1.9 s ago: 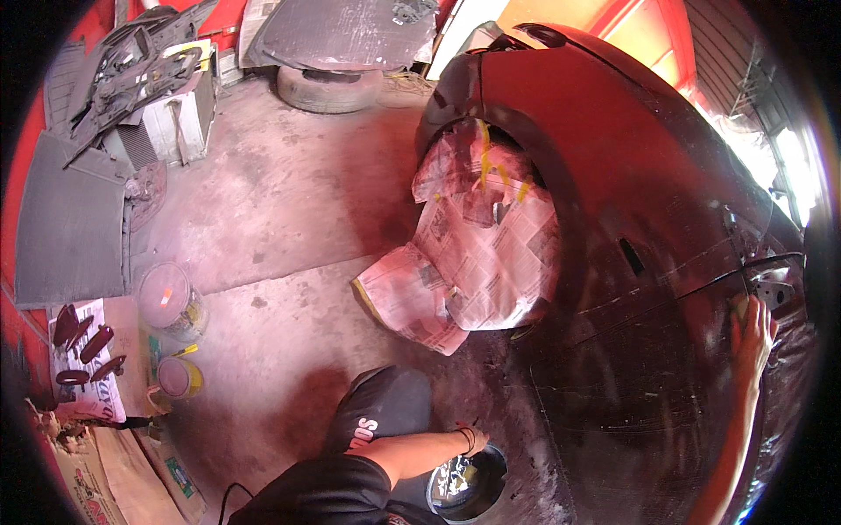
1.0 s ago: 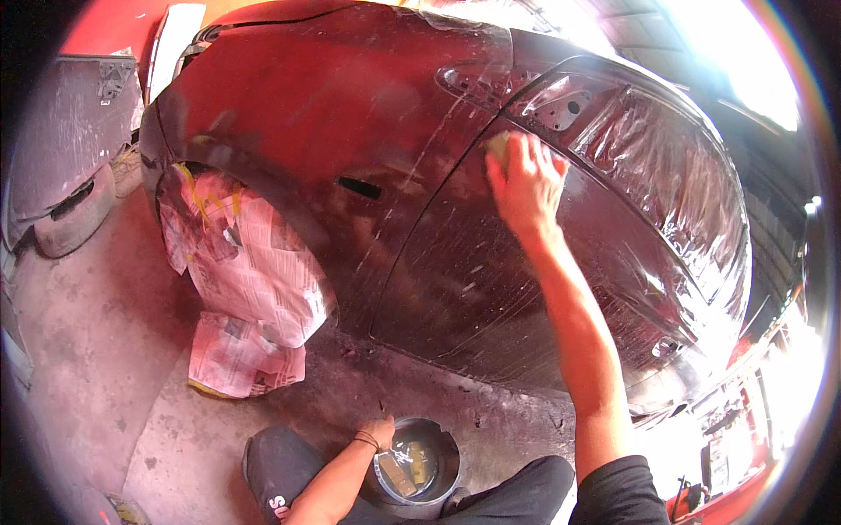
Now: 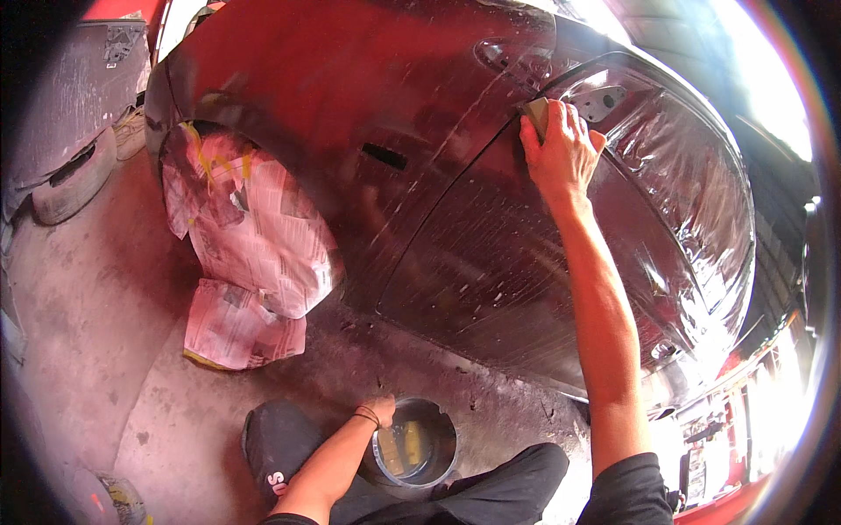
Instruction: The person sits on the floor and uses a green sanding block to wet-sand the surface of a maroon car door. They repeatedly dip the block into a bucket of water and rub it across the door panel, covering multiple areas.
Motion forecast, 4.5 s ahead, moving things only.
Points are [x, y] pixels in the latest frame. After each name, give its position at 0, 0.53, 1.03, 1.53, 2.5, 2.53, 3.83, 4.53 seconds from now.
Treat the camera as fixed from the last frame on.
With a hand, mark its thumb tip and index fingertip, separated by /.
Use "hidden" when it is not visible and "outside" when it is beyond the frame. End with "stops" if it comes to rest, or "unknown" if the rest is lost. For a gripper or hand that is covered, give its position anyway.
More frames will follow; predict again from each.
green sanding block: [541, 117] [496, 166] [475, 164] [487, 172] [530, 153] [531, 159] [585, 143] [545, 97]
right hand: [521, 125]/[541, 113] [499, 187]/[498, 151] [481, 184]/[477, 150] [492, 190]/[490, 158] [532, 179]/[534, 145] [532, 182]/[534, 147] [576, 156]/[587, 129] [544, 112]/[550, 86]

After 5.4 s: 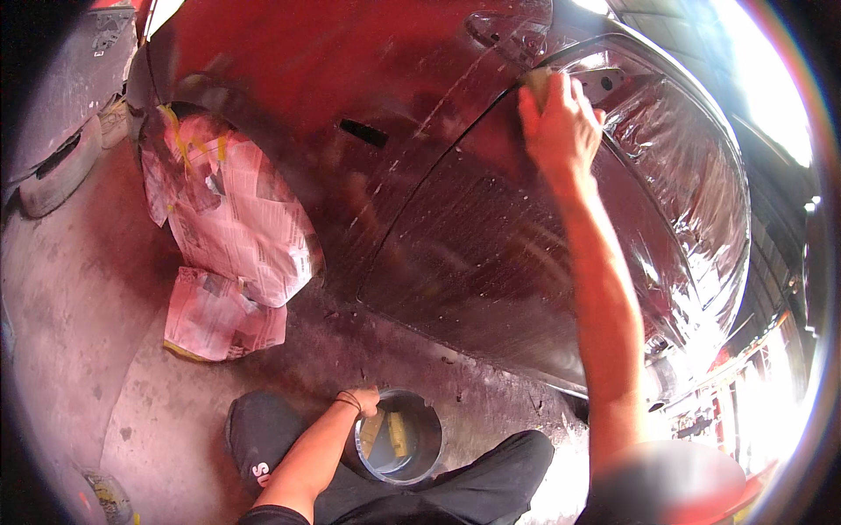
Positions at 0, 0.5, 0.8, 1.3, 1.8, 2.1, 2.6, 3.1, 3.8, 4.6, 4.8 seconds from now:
green sanding block: [540, 87] [476, 135] [513, 111] [471, 157] [475, 143] [526, 182] [601, 249] [608, 228] [609, 148] [606, 199] [610, 229]
left hand: [367, 412]/[370, 392] [367, 410]/[367, 391] [370, 412]/[370, 393] [374, 416]/[369, 396] [364, 411]/[363, 390] [363, 411]/[362, 391] [362, 415]/[359, 393] [360, 412]/[359, 388] [354, 408]/[350, 381] [357, 408]/[355, 389] [359, 411]/[359, 391]
right hand: [522, 95]/[545, 84] [466, 145]/[484, 123] [493, 121]/[517, 107] [472, 175]/[480, 142] [485, 161]/[480, 124] [529, 200]/[527, 162] [598, 261]/[606, 232] [603, 242]/[613, 211] [600, 158]/[614, 132] [598, 204]/[611, 183] [605, 234]/[617, 212]

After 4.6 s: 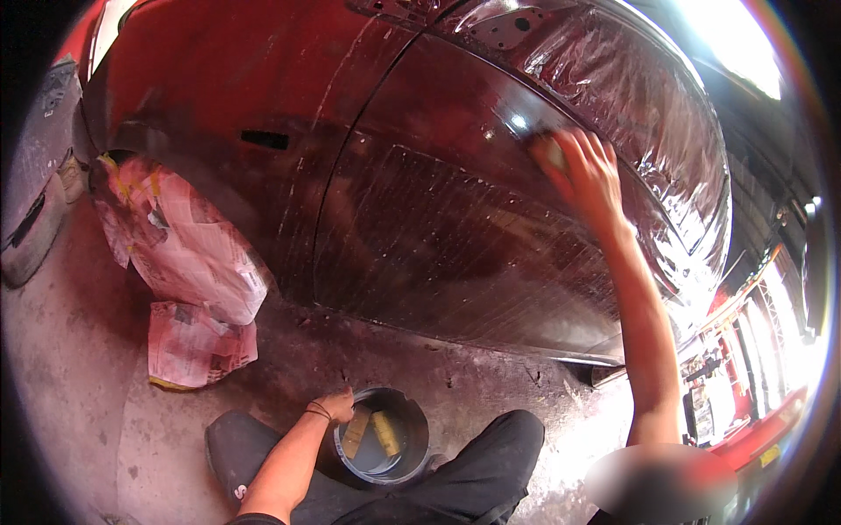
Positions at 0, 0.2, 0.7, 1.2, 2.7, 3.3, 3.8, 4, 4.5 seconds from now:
green sanding block: [555, 154] [566, 185] [582, 197] [502, 167] [401, 148] [354, 147] [472, 179] [521, 211] [432, 387]
left hand: [347, 412]/[343, 393] [349, 414]/[347, 394] [349, 416]/[349, 393] [348, 412]/[346, 389] [357, 413]/[354, 400] [350, 415]/[349, 396] [348, 409]/[346, 393] [352, 402]/[345, 387] [368, 392]/[362, 384]
right hand: [547, 161]/[557, 135] [563, 192]/[571, 165] [575, 206]/[584, 178] [499, 175]/[506, 142] [410, 157]/[397, 135] [385, 155]/[364, 137] [480, 189]/[476, 164] [528, 220]/[528, 196] [428, 400]/[438, 382]

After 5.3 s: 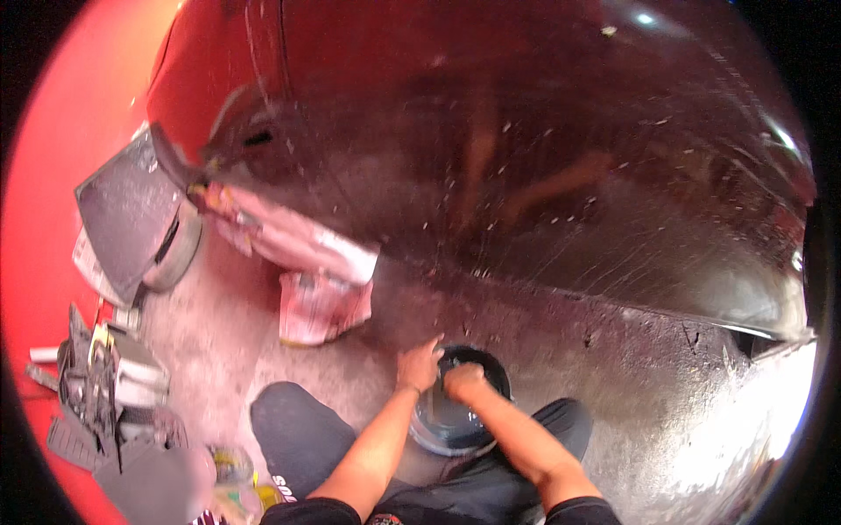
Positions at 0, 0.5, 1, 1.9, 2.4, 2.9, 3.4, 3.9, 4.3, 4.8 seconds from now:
green sanding block: [453, 381] [469, 333] [464, 326] [483, 357] [339, 0] [384, 18] [457, 34] [480, 45] [593, 58] [600, 119]
left hand: [440, 356]/[440, 338] [444, 322]/[455, 315] [448, 304]/[474, 305] [472, 366]/[479, 351] [351, 12]/outside [370, 23]/[405, 3] [416, 23]/[480, 21] [466, 54]/[500, 31] [571, 69]/[598, 50] [579, 99]/[598, 102]
right hand: [451, 389]/[453, 384] [473, 309]/[462, 315] [477, 308]/[462, 317] [526, 340]/[532, 351] [513, 342]/[514, 359] [538, 371]/[537, 383] [528, 362]/[527, 376] [525, 361]/[526, 374] [523, 357]/[524, 370] [511, 337]/[515, 348]

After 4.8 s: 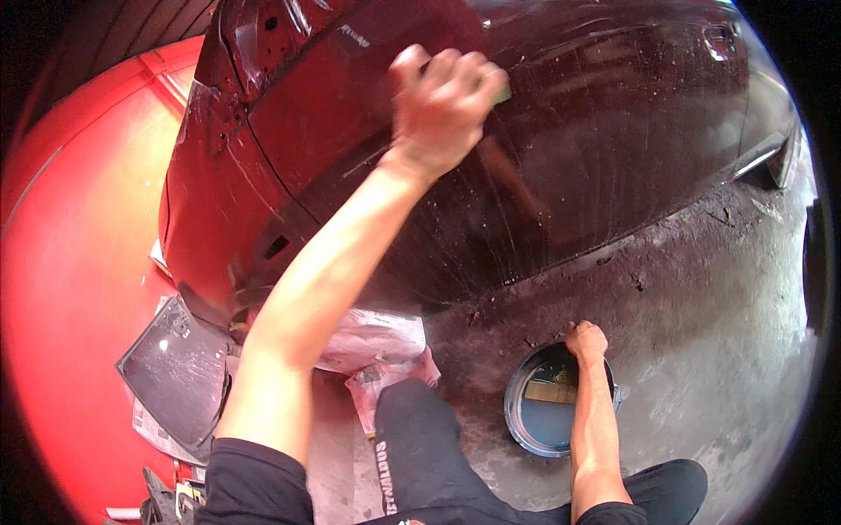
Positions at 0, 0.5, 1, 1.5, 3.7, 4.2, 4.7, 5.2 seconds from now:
green sanding block: [495, 91] [451, 97] [450, 93] [475, 79] [510, 45] [573, 1] outside outside
left hand: [476, 89]/[485, 81] [441, 115]/[450, 92] [446, 106]/[451, 82] [462, 90]/[480, 66] [503, 45]/[536, 24] [559, 7]/outside outside outside
right hand: [571, 324]/[580, 332] [558, 334]/[563, 334] [550, 338]/[554, 337] [549, 337]/[553, 334] [545, 340]/[548, 334] [545, 341]/[547, 336] [547, 341]/[548, 336] [540, 337]/[544, 334]

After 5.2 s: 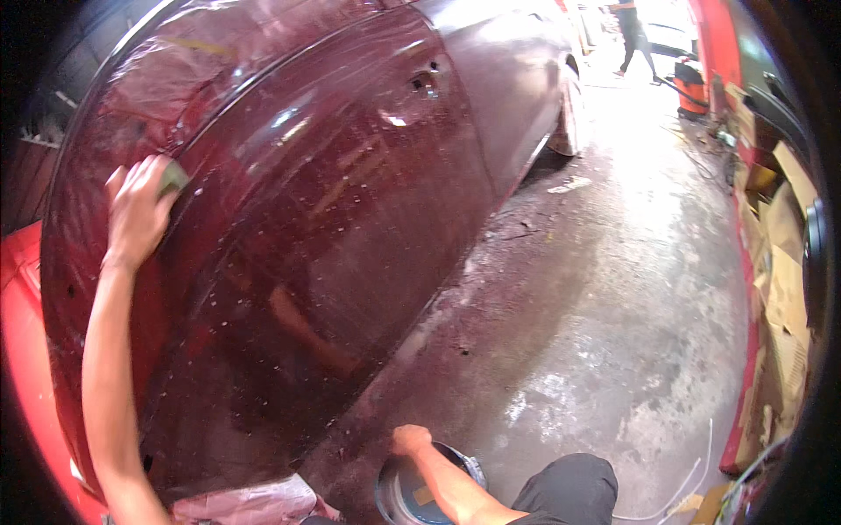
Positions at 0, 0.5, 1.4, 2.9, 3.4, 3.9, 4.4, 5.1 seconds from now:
green sanding block: [170, 179] [167, 182] [189, 246] [234, 193] [230, 196] [130, 309] [125, 319] [138, 275]
left hand: [161, 198]/[158, 169] [161, 200]/[158, 171] [196, 246]/[199, 223] [226, 214]/[224, 191] [207, 216]/[213, 201] [129, 326]/[121, 309] [122, 317]/[115, 301] [132, 293]/[131, 281]
right hand: [393, 445]/[397, 441] [393, 446]/[401, 441] [398, 444]/[404, 438] [395, 446]/[401, 437] [408, 432]/[414, 428] [418, 427]/[424, 428] [472, 472]/[477, 466] [336, 335]/[346, 335]

